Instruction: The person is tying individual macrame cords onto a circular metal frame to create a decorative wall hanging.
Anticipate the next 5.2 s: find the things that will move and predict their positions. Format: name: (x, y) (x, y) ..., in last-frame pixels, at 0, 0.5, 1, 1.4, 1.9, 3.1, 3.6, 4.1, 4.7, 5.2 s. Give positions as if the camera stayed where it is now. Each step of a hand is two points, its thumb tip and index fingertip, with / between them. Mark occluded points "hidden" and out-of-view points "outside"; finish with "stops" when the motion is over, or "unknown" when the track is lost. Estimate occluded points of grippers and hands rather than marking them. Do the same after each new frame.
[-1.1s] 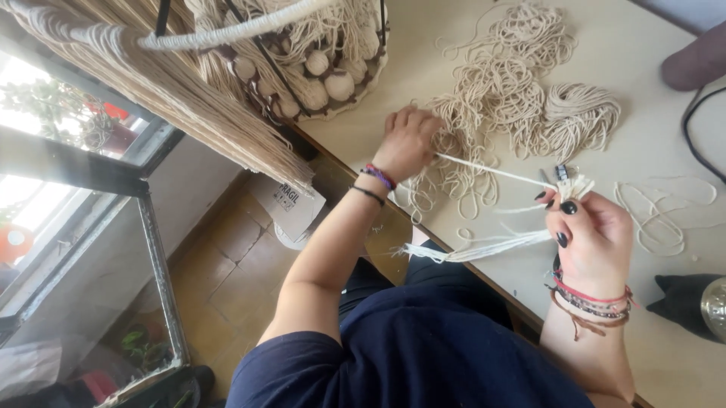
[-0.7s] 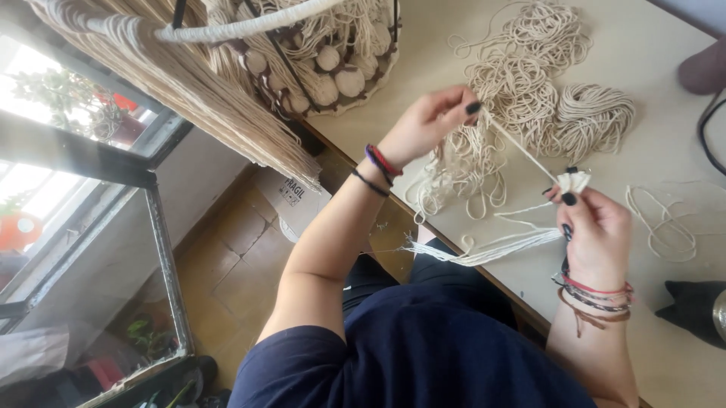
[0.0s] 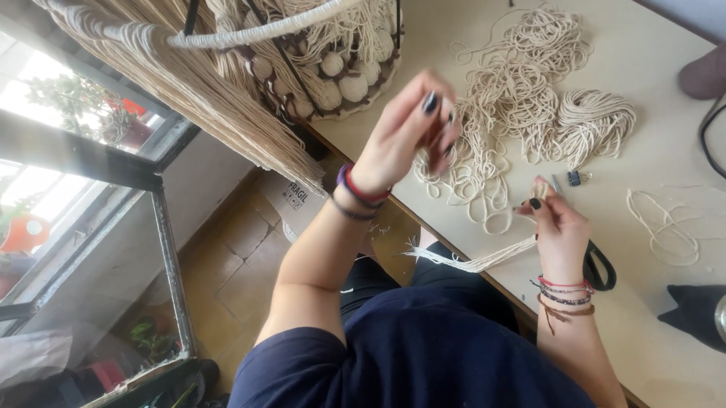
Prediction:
bundle of cream macrame cords: (505, 253) (459, 236) (434, 223) (380, 228) (308, 215) (146, 172) (144, 177) (232, 199) (256, 224) (263, 163)
left hand: (438, 102)/(448, 115) (467, 223)/(483, 186) (439, 183)/(468, 186) (347, 170)/(368, 193) (109, 175)/(98, 149) unknown
right hand: (537, 210)/(532, 193) (502, 206)/(491, 210) (449, 199)/(452, 214) (404, 243)/(414, 257) (438, 234)/(429, 238) (311, 251)/(311, 172) (278, 213)/(289, 232) (391, 210)/(383, 221) (284, 187)/(277, 179) (378, 201)/(361, 207)

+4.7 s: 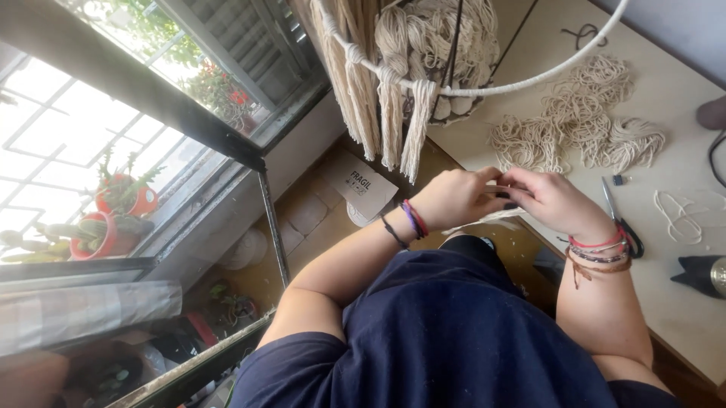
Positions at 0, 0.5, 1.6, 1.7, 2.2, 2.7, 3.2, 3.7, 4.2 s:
bundle of cream macrame cords: (499, 212) (495, 178) (497, 165) (486, 161) (404, 132) (394, 144) (377, 137) (387, 112) (370, 130)
left hand: (502, 202)/(494, 184) (486, 153)/(491, 186) (481, 128)/(504, 152) (468, 106)/(493, 120) (306, 81)/(321, 83) (282, 92)/(289, 94) (296, 98)/(302, 103) (333, 58)/(355, 68) (260, 72)/(267, 77)
right hand: (511, 194)/(502, 188) (513, 204)/(502, 207) (464, 207)/(472, 224) (453, 216)/(442, 226) (499, 201)/(496, 216) (506, 208)/(504, 219) (497, 202)/(503, 215) (464, 202)/(444, 198) (489, 203)/(495, 209)

